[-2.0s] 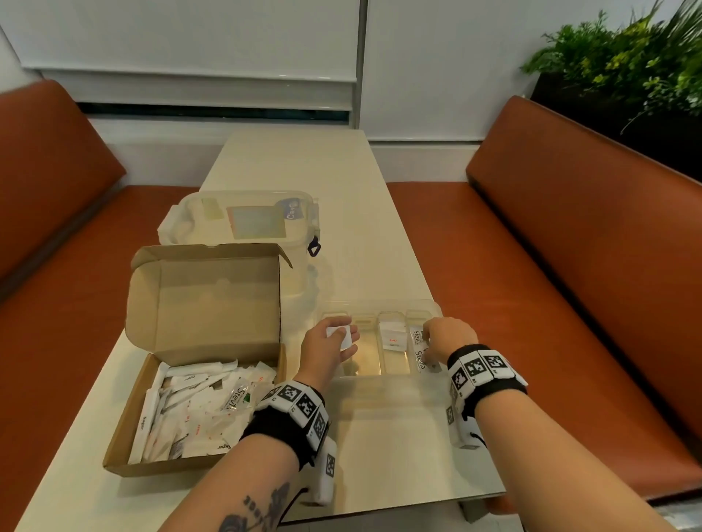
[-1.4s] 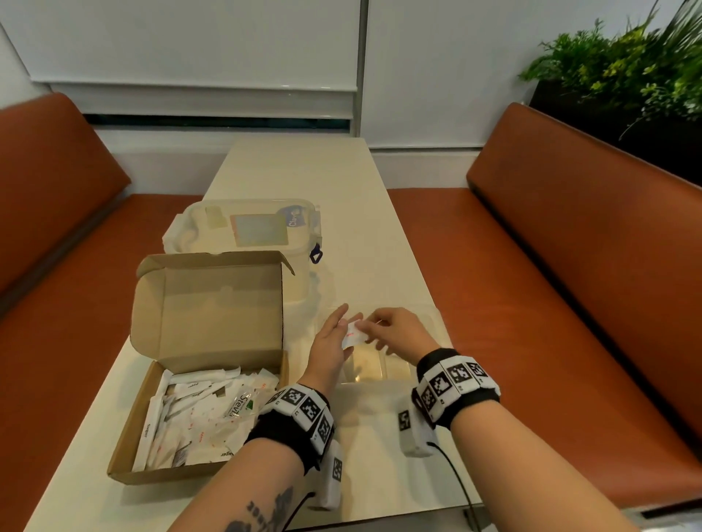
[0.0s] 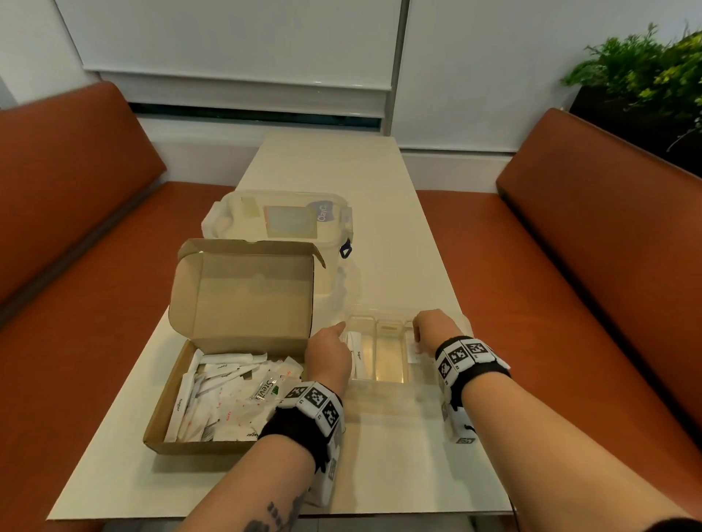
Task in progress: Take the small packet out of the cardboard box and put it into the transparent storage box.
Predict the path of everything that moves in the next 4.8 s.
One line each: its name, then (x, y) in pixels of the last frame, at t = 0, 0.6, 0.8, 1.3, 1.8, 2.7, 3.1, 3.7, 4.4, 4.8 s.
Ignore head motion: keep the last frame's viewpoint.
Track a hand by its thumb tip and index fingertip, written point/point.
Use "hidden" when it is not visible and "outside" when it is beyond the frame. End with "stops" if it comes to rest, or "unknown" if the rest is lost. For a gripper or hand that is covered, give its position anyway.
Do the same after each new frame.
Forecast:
bunch of white packets: hidden hidden hidden hidden hidden (231, 373) (246, 336) (272, 336) (237, 348) (252, 337)
left hand: (332, 344)/(339, 319) (340, 338)/(338, 318) (336, 315)/(335, 322) (166, 367)/(160, 370) (168, 375)/(163, 375) (155, 372)/(160, 372) (251, 324)/(253, 330) (259, 342)/(271, 338) (227, 315)/(250, 322) (237, 313)/(250, 316)
right hand: (432, 334)/(422, 333) (420, 328)/(416, 328) (375, 309)/(378, 311) (207, 393)/(223, 383) (171, 422)/(182, 420) (224, 394)/(234, 371) (232, 366)/(243, 332) (273, 336)/(277, 324) (230, 364)/(228, 350) (248, 343)/(255, 322)

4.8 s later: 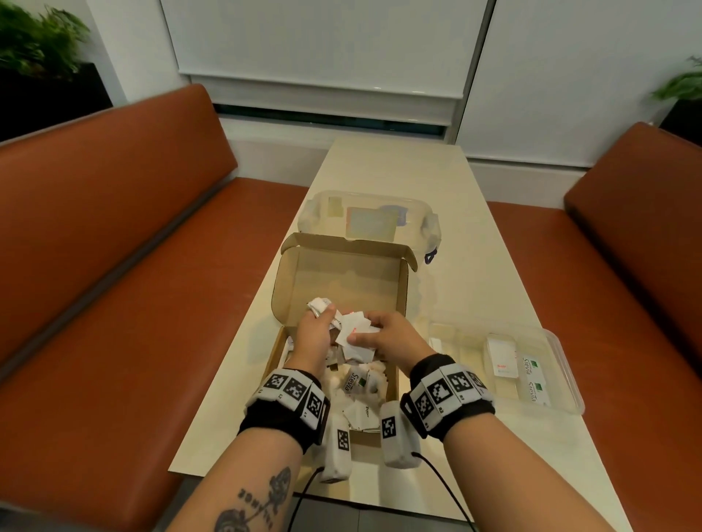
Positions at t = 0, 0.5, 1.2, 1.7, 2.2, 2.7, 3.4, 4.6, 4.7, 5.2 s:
bunch of white packets: (347, 331) (357, 325) (432, 336) (468, 342) (458, 339) (460, 341) (461, 343) (456, 342) stops
white packet with red print: hidden hidden (439, 327) (506, 328) (501, 363) (496, 362) (492, 356) (508, 359) stops
left hand: (333, 306)/(342, 311) (353, 308)/(366, 311) (442, 342)/(439, 324) (481, 347)/(474, 331) (467, 343)/(462, 327) (469, 345)/(465, 326) (469, 348)/(468, 332) (479, 354)/(467, 331) (475, 350)/(461, 328) (477, 346)/(467, 328)
right hand: (347, 336)/(351, 317) (351, 320)/(362, 300) (449, 329)/(456, 329) (521, 327)/(521, 325) (509, 356)/(497, 354) (509, 367)/(504, 358) (509, 348)/(500, 341) (492, 324)/(497, 327) (494, 323)/(501, 325) (478, 327)/(490, 326)

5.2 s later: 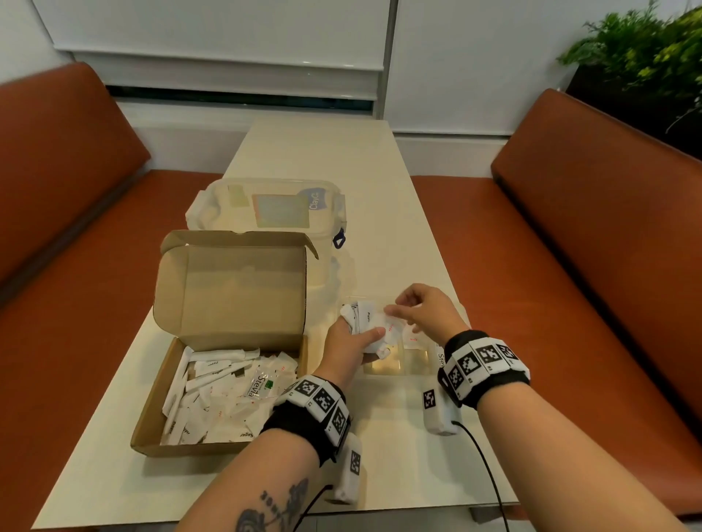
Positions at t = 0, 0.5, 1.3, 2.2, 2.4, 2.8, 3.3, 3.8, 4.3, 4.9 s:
bunch of white packets: (364, 326) (359, 321) (361, 323) (363, 325) (361, 325) (363, 323) (353, 321) stops
white packet with red print: (392, 320) (411, 316) (410, 333) (411, 339) (413, 342) (413, 342) (413, 342) (413, 342) hidden hidden
white packet with red print: hidden hidden hidden hidden hidden hidden (380, 322) (393, 313) (407, 337) (406, 333)
left hand: (384, 329)/(375, 312) (374, 320)/(364, 305) (376, 324)/(369, 309) (378, 326)/(371, 312) (377, 326)/(371, 312) (377, 314)/(374, 306) (370, 320)/(362, 306) stops
right hand: (384, 309)/(397, 307) (417, 304)/(416, 305) (420, 326)/(417, 321) (409, 330)/(409, 324) (407, 320)/(405, 321) (383, 316)/(383, 313) (377, 313)/(385, 307) (401, 312)/(404, 310) (423, 337)/(408, 338) (422, 340)/(412, 340)

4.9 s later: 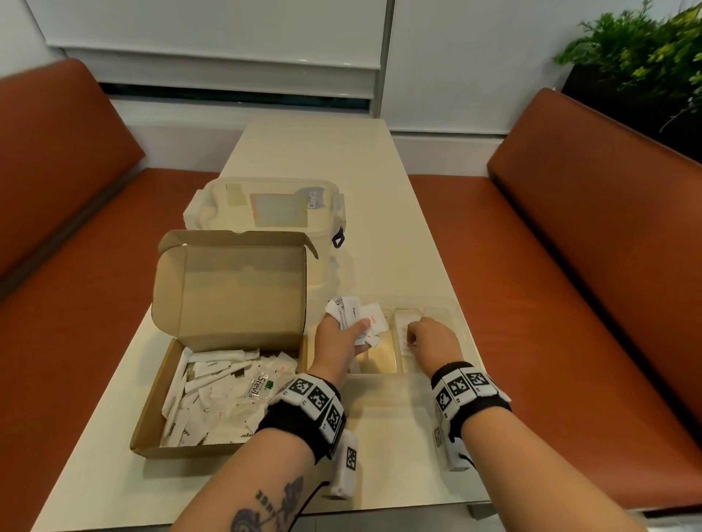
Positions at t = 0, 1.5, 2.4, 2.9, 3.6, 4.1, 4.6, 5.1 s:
bunch of white packets: (349, 317) (349, 317) (355, 320) (359, 326) (330, 317) stops
white packet with red print: (374, 319) (406, 331) hidden hidden (408, 337) stops
left hand: (367, 321)/(358, 306) (369, 313)/(365, 308) (364, 312)/(368, 307) (381, 326)/(380, 314) (338, 311)/(340, 303) (341, 311)/(344, 306) stops
right hand: (422, 338)/(411, 339) (419, 331)/(413, 333) (377, 305)/(379, 316) (365, 314)/(376, 317) (384, 297)/(382, 297) (381, 301)/(380, 302) (387, 300)/(383, 301) (381, 302)/(377, 304)

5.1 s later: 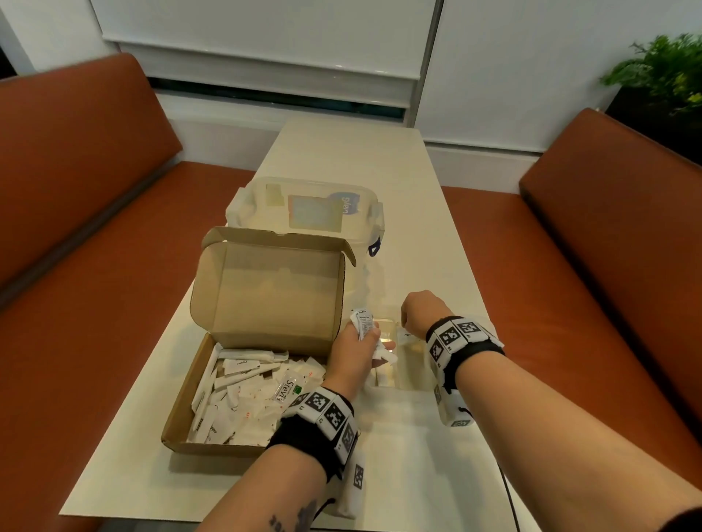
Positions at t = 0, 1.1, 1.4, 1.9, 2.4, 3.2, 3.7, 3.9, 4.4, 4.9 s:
bunch of white packets: (364, 328) (385, 334) (388, 329) (392, 330) (391, 331) (383, 327) (370, 316) (372, 315) (394, 316) (402, 317)
green-logo Stevia packet: hidden (412, 337) (428, 347) (459, 344) (469, 362) (475, 356) stops
thin white stick packet: hidden (412, 363) (416, 362) (424, 361) (423, 360) (409, 350) (404, 352) (403, 345) (422, 355) (421, 356)
left hand: (377, 324)/(377, 317) (399, 325)/(405, 331) (412, 345)/(409, 329) (405, 340)/(409, 328) (406, 339)/(407, 326) (396, 331)/(402, 323) (382, 319)/(394, 315) (385, 316)/(392, 311) (399, 316)/(415, 317) (409, 318)/(426, 321)
right hand: (413, 316)/(408, 318) (423, 340)/(425, 334) (440, 345)/(441, 341) (465, 342)/(470, 339) (489, 352)/(472, 350) (407, 353)/(414, 345) (408, 357)/(409, 352) (400, 349)/(399, 353) (408, 341)/(406, 334) (411, 349)/(414, 345)

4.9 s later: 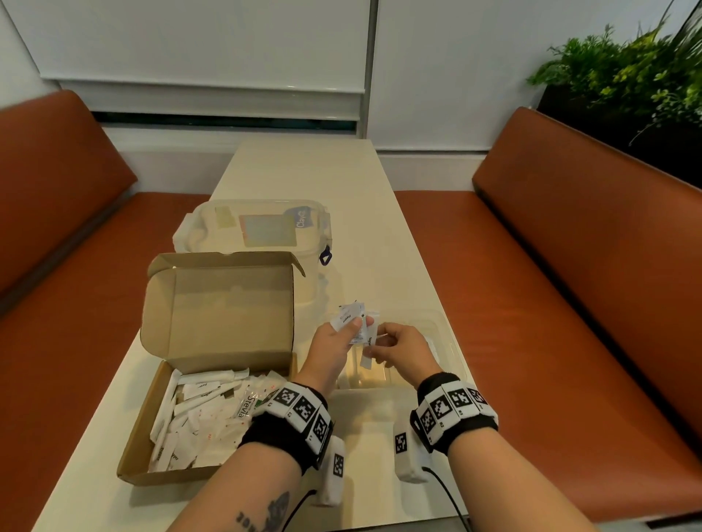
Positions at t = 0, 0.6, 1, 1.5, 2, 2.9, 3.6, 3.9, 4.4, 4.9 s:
bunch of white packets: (351, 319) (318, 323) (319, 323) (326, 327) (346, 330) (322, 334) (325, 335) hidden hidden hidden
thin white stick packet: (367, 353) (338, 370) stops
white packet with dark print: hidden hidden hidden (326, 325) (369, 333) (367, 334) (366, 336) stops
green-logo Stevia packet: hidden hidden hidden hidden hidden hidden hidden (343, 323) (396, 349) (447, 336)
left hand: (358, 319)/(374, 320) (326, 321)/(342, 318) (326, 321)/(340, 318) (339, 325)/(343, 325) (353, 323)/(357, 319) (322, 330)/(331, 324) (325, 330)/(336, 325) (345, 325)/(356, 318) (375, 339)/(374, 332) (407, 375)/(401, 372)
right hand: (365, 349)/(367, 345) (340, 350)/(342, 348) (337, 352)/(337, 349) (335, 322)/(331, 308) (377, 319)/(371, 316) (371, 317)/(370, 316) (368, 317)/(367, 318) (350, 308)/(348, 332) (402, 338)/(394, 341) (454, 335)/(455, 331)

